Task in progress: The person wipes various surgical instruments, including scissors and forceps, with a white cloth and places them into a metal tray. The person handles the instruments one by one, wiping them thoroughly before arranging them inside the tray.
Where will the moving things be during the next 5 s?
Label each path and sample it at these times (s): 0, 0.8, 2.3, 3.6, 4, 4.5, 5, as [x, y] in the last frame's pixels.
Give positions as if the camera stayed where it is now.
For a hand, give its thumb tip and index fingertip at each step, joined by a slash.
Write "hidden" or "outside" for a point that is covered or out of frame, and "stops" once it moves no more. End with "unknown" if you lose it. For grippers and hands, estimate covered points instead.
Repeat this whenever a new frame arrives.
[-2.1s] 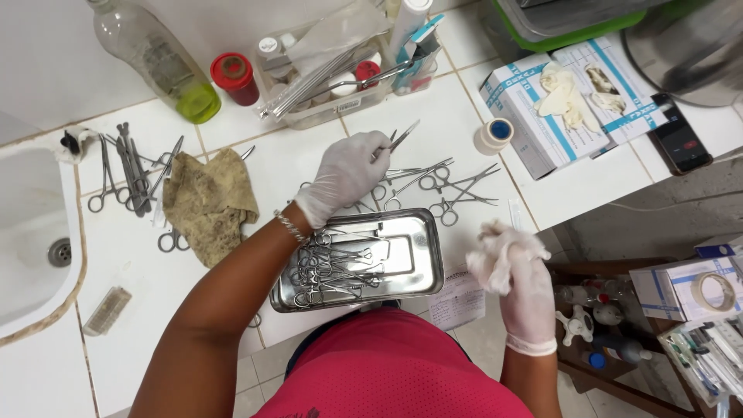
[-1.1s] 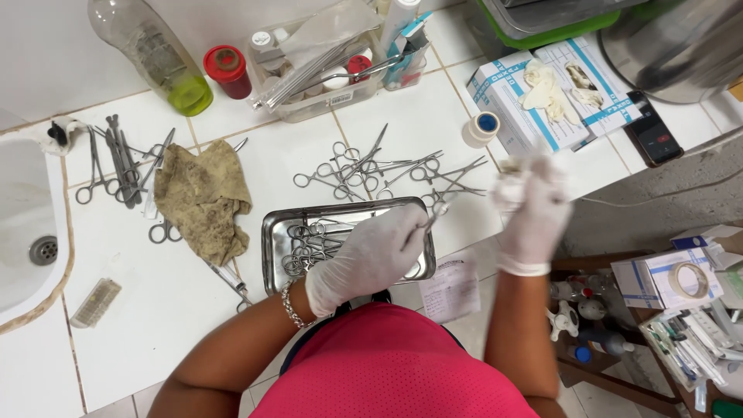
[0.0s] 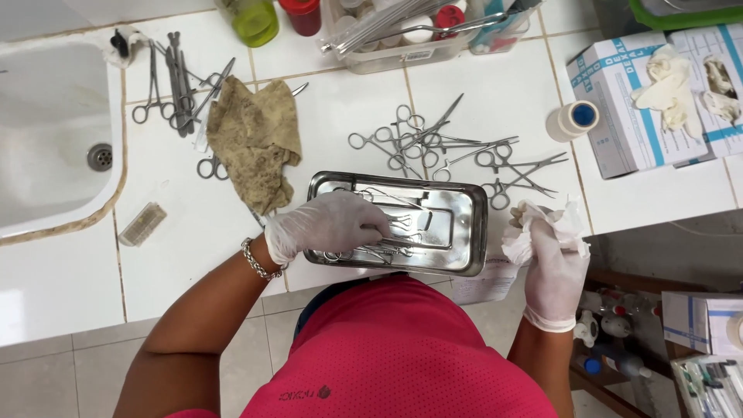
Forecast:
white wiping cloth: [541, 230] [565, 234] [668, 202] [577, 215] [506, 187] [645, 237] [528, 222]
steel ring-handled clamp: [398, 154] [410, 155] [395, 208] hidden hidden hidden hidden
curved steel scissors: [432, 128] [432, 128] [432, 128] [436, 89] [472, 198] [396, 219] [393, 212]
left hand: [383, 235]/[388, 237] [416, 162]/[409, 161] [386, 215]/[404, 206] [434, 107]/[432, 103] [483, 203]/[481, 203] [418, 231]/[416, 239] [384, 224]/[379, 223]
right hand: [530, 219]/[519, 216] [554, 223]/[543, 220] [643, 185]/[636, 180] [590, 208]/[568, 192] [485, 205]/[477, 214] [620, 233]/[625, 204] [529, 205]/[523, 200]

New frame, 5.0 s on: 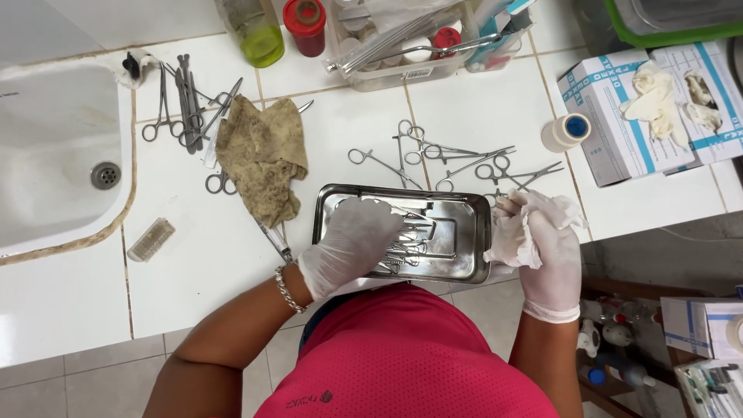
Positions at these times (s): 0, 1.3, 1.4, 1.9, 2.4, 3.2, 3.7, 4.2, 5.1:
white wiping cloth: [529, 229] [617, 240] [615, 238] [607, 180] [571, 183] [649, 205] [556, 211] [587, 216] [660, 253]
steel forceps: [472, 159] [481, 153] [485, 139] [522, 148] [537, 193] [457, 152] [410, 244] hidden hidden
straight steel forceps: [524, 180] [524, 180] [524, 180] [524, 180] [524, 180] [524, 180] [524, 180] [524, 180] [553, 142]
left hand: [389, 235]/[383, 234] [463, 159]/[457, 153] [470, 155]/[460, 146] [509, 170]/[509, 162] [538, 205]/[518, 210] [452, 183]/[468, 178] [404, 258]/[408, 251] [406, 254]/[397, 244] [544, 156]/[533, 159]
right hand: [529, 212]/[523, 208] [615, 234]/[634, 202] [634, 231]/[633, 204] [575, 181]/[606, 163] [565, 169]/[561, 153] [649, 188]/[635, 173] [571, 194]/[555, 178] [594, 201]/[574, 185] [657, 250]/[652, 222]

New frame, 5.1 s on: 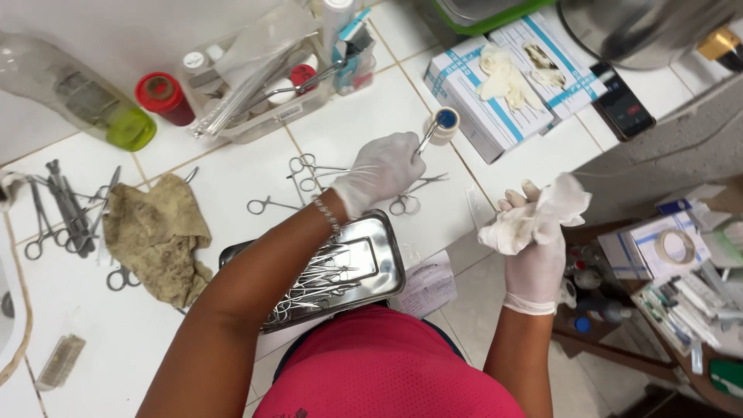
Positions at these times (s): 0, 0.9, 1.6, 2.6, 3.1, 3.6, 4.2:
white wiping cloth: [536, 216] [515, 144] [432, 183] [540, 220] [491, 198] [428, 223] [437, 207]
straight steel forceps: [423, 144] [287, 228] [317, 279] hidden hidden hidden hidden
curved steel forceps: [416, 187] [416, 187] [416, 187] [431, 172] [411, 177] [393, 172] [314, 258]
left hand: [416, 160]/[411, 164] [292, 249]/[295, 250] [308, 308]/[312, 294] [435, 182]/[425, 173] [411, 166]/[438, 157] [392, 154]/[405, 130] [311, 269]/[319, 265]
right hand: [531, 215]/[524, 190] [488, 139]/[489, 118] [412, 185]/[404, 186] [529, 204]/[512, 192] [491, 191]/[468, 170] [404, 217]/[406, 209] [418, 201]/[417, 195]

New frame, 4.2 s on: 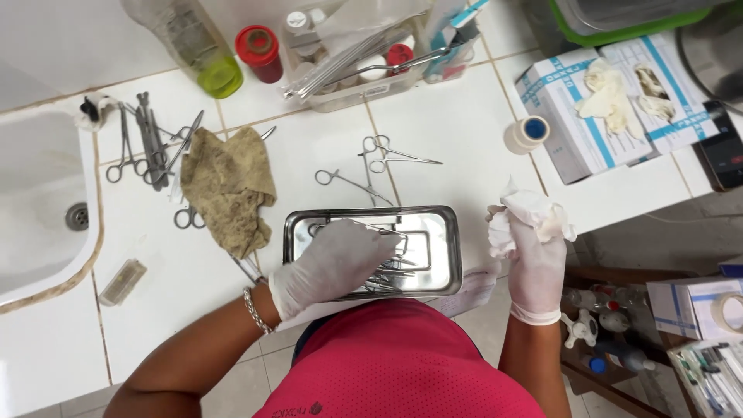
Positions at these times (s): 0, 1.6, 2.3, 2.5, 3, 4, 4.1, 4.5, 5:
white wiping cloth: [528, 219] [508, 201] [608, 192] [570, 218] [538, 221] [476, 221] [472, 221] [433, 240] [418, 258]
small steel hemostat: [402, 157] [434, 190] [400, 270] [314, 211] [357, 269] hidden hidden hidden hidden
long steel needle holder: hidden hidden hidden hidden hidden [365, 241] [361, 247] [398, 203] [379, 209]
left hand: [376, 250]/[384, 248] [428, 203]/[443, 197] [401, 269]/[401, 293] [320, 221]/[338, 213] [349, 295]/[362, 272] [344, 253]/[340, 249] [349, 257]/[340, 254] [386, 237]/[381, 242] [372, 242]/[372, 245]
right hand: [509, 209]/[507, 202] [528, 186]/[484, 176] [606, 180]/[603, 139] [544, 204]/[542, 188] [516, 206]/[515, 177] [493, 216]/[478, 188] [489, 217]/[472, 187] [430, 234]/[419, 212] [399, 259]/[393, 249]

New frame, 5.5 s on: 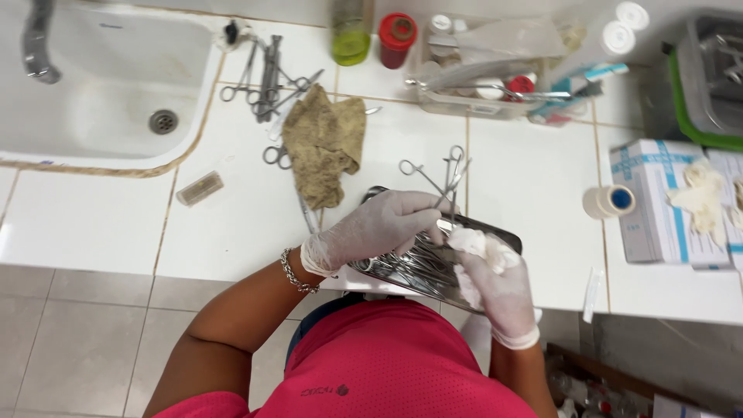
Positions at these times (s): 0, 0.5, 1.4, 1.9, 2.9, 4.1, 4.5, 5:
white wiping cloth: [479, 258] [453, 245] [584, 277] [604, 295] [581, 280] [558, 261] [651, 302] [613, 299]
long steel needle holder: [447, 200] [379, 173] [246, 121] stops
wide-open curved steel forceps: [438, 181] [438, 181] [443, 183] [439, 183] [430, 177] [512, 254] [407, 261] [420, 247]
left hand: [433, 214]/[454, 208] [374, 203]/[390, 202] [455, 177]/[446, 179] [449, 165]/[452, 161] [428, 167]/[424, 170] [518, 257]/[523, 270] [419, 241]/[445, 272] [414, 248]/[422, 252]
right hand: [455, 253]/[456, 243] [439, 244]/[431, 224] [571, 265]/[570, 251] [593, 287]/[582, 293] [570, 274]/[561, 260] [580, 254]/[573, 236] [609, 268]/[610, 261] [587, 286]/[580, 267]

